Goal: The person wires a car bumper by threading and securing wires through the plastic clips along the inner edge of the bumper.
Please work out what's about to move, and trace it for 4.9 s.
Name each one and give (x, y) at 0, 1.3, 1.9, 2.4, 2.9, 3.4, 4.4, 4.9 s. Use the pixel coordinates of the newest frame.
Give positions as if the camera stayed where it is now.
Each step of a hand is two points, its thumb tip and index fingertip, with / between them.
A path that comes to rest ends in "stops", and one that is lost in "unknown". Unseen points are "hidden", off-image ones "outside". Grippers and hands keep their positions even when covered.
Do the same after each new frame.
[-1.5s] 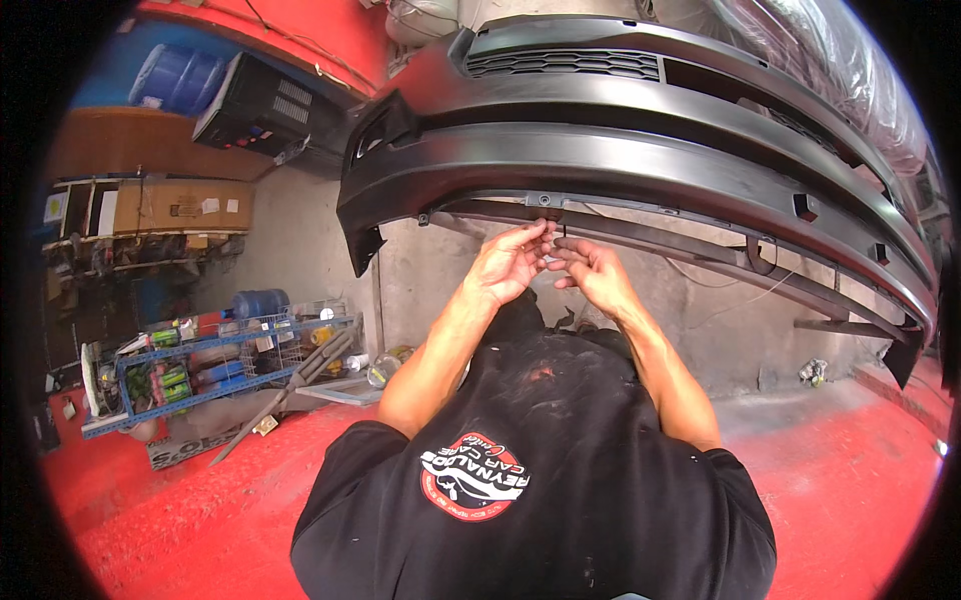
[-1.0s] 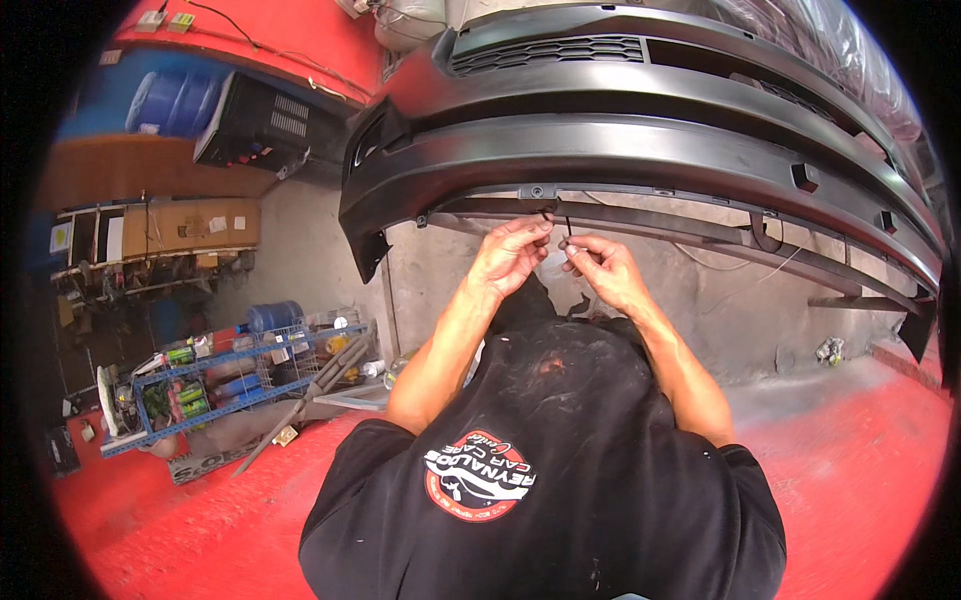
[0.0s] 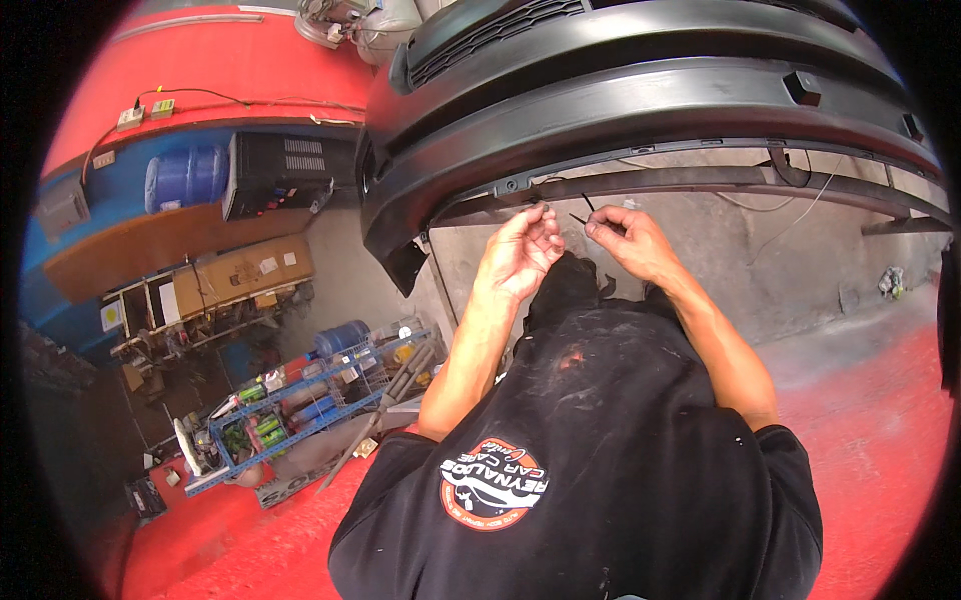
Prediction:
black zip tie: (584, 199) (552, 218) (552, 219) (551, 218) (554, 212) (556, 208) (537, 210) (533, 202)
left hand: (534, 212)/(539, 211) (532, 218)/(534, 213) (533, 219)/(533, 213) (538, 221)/(534, 213) (557, 230)/(547, 218) (551, 231)/(550, 223) (542, 243)/(540, 238) (530, 220)/(527, 216)
right hand: (593, 230)/(595, 232) (574, 223)/(571, 214) (574, 226)/(568, 216) (563, 225)/(563, 207) (571, 221)/(570, 202) (592, 191)/(589, 178) (638, 132)/(619, 155) (636, 134)/(620, 155)

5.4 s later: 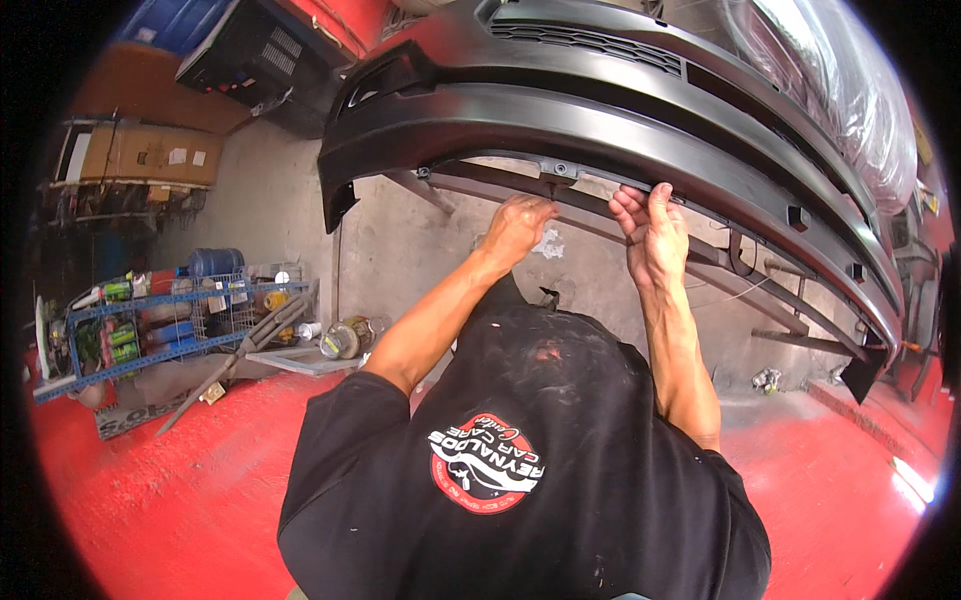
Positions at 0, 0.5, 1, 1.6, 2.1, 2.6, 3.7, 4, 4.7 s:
black zip tie: (553, 195) (547, 199) (549, 197) (552, 213) (587, 218) (548, 243) (539, 220) (541, 233) (536, 239)
left hand: (549, 218)/(555, 213) (539, 215)/(538, 206) (532, 194)/(535, 191) (554, 202)/(549, 192) (537, 201)/(533, 190) (512, 322)/(515, 321) (536, 219)/(524, 203) (539, 203)/(524, 191) (534, 211)/(533, 196)
right hand: (666, 187)/(641, 194) (667, 182)/(643, 189) (616, 191)/(607, 190) (554, 234)/(553, 233) (608, 276)/(605, 246) (587, 251)/(586, 234) (556, 233)/(553, 225) (541, 253)/(541, 246) (541, 262)/(531, 273)

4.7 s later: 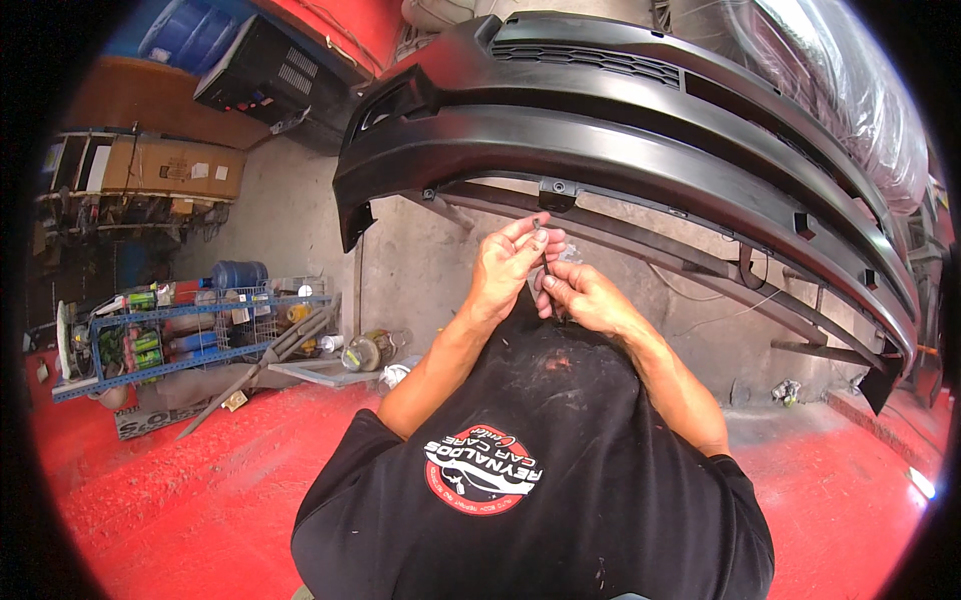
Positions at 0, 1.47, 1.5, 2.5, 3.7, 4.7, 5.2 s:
black zip tie: (542, 258) (554, 253) (555, 253) (556, 209) (566, 213) (546, 214) (533, 217)
left hand: (539, 231)/(539, 216) (522, 200)/(520, 191) (523, 198)/(523, 187) (553, 219)/(558, 213) (539, 207)/(547, 208) (530, 213)/(533, 215) (512, 218)/(520, 218)
right hand: (547, 281)/(539, 292) (550, 234)/(543, 232) (549, 235)/(543, 232) (566, 212)/(564, 207) (575, 217)/(567, 206) (592, 264)/(591, 248) (535, 236)/(539, 210)

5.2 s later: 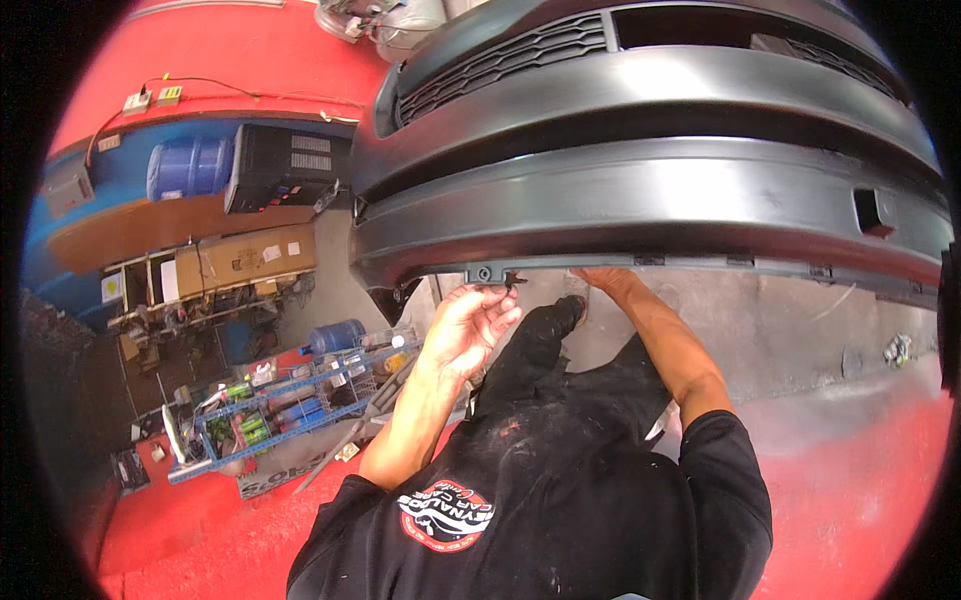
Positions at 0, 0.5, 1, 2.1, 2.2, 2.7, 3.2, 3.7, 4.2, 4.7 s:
black zip tie: (514, 282) (546, 279) (572, 260) (550, 269) (546, 270) (539, 264) stops
left hand: (490, 293)/(499, 289) (509, 287)/(511, 286) (541, 299)/(542, 274) (518, 280)/(528, 276) (515, 277)/(527, 274) (512, 274)/(522, 273) (507, 277)/(522, 275) (510, 277)/(523, 276) (509, 275)/(523, 275) (517, 281)/(525, 276)
right hand: (569, 265)/(563, 236) (564, 283)/(560, 284) (589, 291)/(573, 279) (559, 302)/(558, 298) (556, 300)/(557, 300) (550, 296)/(550, 287) (552, 296)/(553, 281) (551, 299)/(552, 286) (553, 300)/(553, 286) (552, 290)/(551, 270)

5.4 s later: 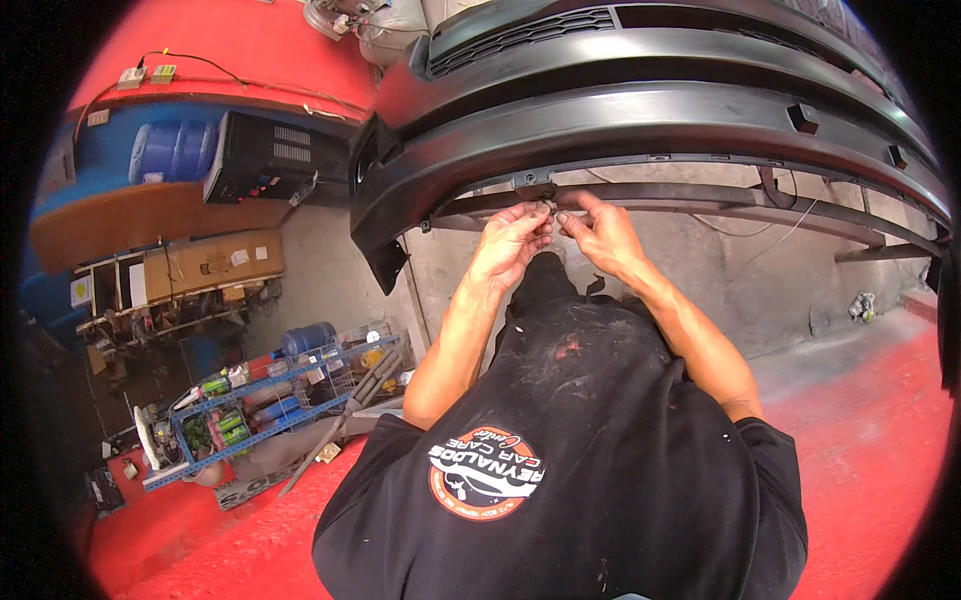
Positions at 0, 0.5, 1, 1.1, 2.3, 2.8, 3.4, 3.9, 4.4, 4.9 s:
left hand: (541, 213)/(545, 211) (544, 214)/(549, 214) (548, 212)/(554, 211) (544, 213)/(549, 208) (562, 228)/(542, 212) (553, 208)/(546, 201) (545, 215)/(536, 207) (595, 285)/(593, 270) (563, 298)/(566, 303) (628, 331)/(627, 334)
right hand: (567, 221)/(563, 205) (567, 212)/(563, 204) (573, 228)/(566, 209) (570, 229)/(559, 216) (655, 220)/(655, 208) (702, 255)/(705, 248) (718, 246)/(719, 241) (844, 249)/(846, 249) unknown

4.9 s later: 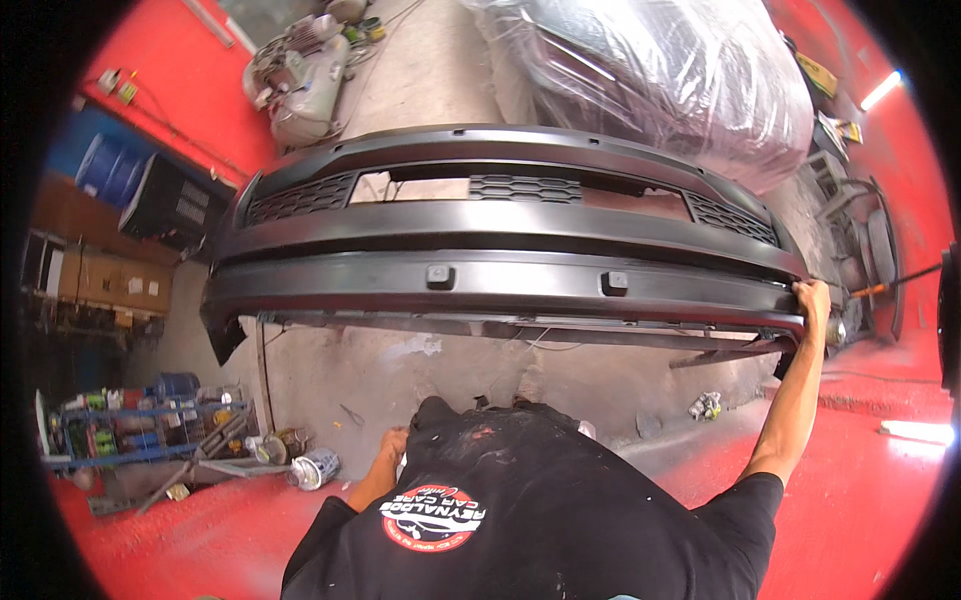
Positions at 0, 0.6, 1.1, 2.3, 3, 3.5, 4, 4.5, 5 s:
black zip tie: (796, 280) (737, 428) (327, 387) (173, 329) (178, 260) (189, 231) (209, 185) (266, 138) (337, 121)
left hand: (408, 427)/(411, 430) (366, 426)/(369, 427) (334, 454)/(338, 452) (212, 364)/(214, 360) (227, 270)/(232, 272) (268, 201)/(271, 202) (315, 128)/(319, 130) (378, 168)/(395, 166) (411, 210)/(417, 214)
right hand: (796, 286)/(802, 292) (867, 389)/(866, 345) (334, 414)/(330, 407) (172, 330)/(176, 326) (176, 264)/(180, 261) (218, 199)/(226, 197) (243, 168)/(254, 166) (262, 136)/(271, 140) (332, 117)/(341, 121)

